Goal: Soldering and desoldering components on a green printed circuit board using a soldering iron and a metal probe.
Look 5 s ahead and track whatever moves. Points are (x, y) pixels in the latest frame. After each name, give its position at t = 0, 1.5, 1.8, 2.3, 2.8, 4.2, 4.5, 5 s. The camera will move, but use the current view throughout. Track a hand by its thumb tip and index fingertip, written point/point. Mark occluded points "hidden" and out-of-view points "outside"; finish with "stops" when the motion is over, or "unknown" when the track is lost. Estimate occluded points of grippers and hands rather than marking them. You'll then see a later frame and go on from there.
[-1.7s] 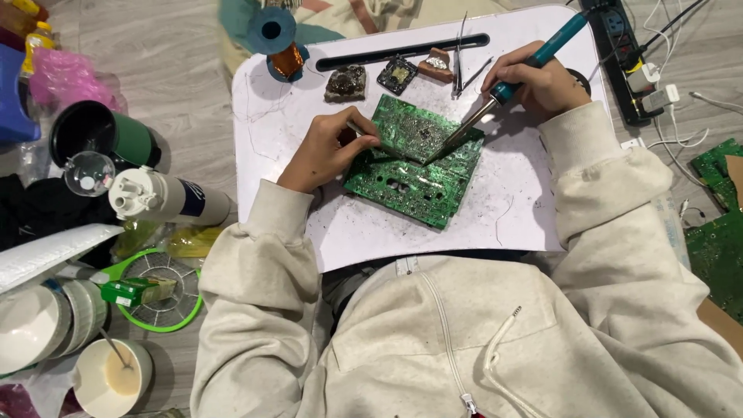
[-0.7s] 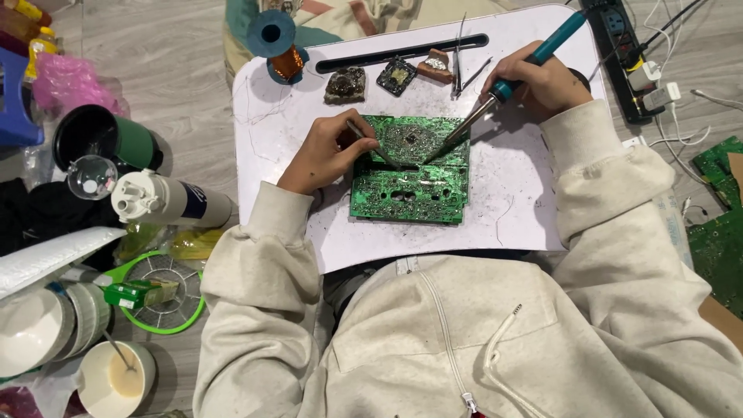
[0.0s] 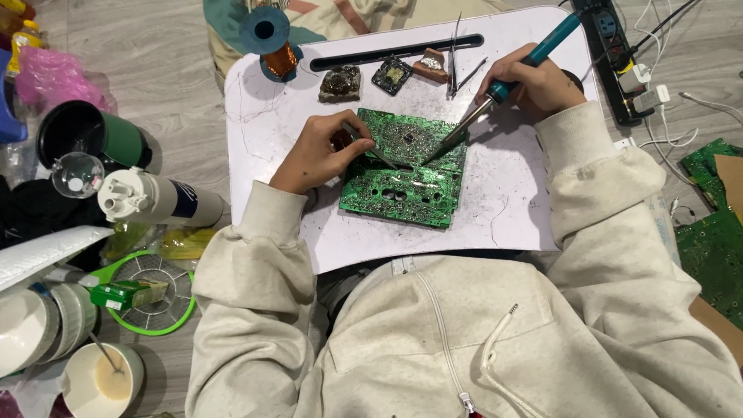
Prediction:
green printed circuit board: (404, 168) (403, 168) (404, 168) (405, 166) (404, 166) (409, 162) (409, 155) (410, 154)
left hand: (370, 148)/(365, 142) (368, 146)/(365, 142) (369, 147)/(364, 142) (372, 148)/(365, 139) (367, 146)/(377, 129) (373, 155)/(382, 143) stops
right hand: (500, 76)/(483, 90) (502, 80)/(483, 89) (500, 77)/(482, 89) (498, 76)/(481, 88) (498, 73)/(482, 87) (510, 75)/(490, 86) (512, 71)/(499, 78) (507, 76)/(492, 90)

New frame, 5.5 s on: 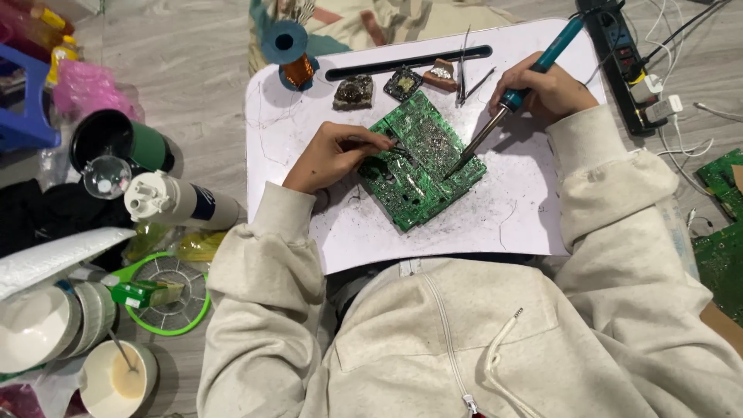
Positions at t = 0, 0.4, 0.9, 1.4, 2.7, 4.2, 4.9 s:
right hand: (515, 88)/(497, 102) (507, 91)/(490, 106) (503, 81)/(491, 97) (504, 88)/(490, 101) (501, 89)/(490, 103) stops

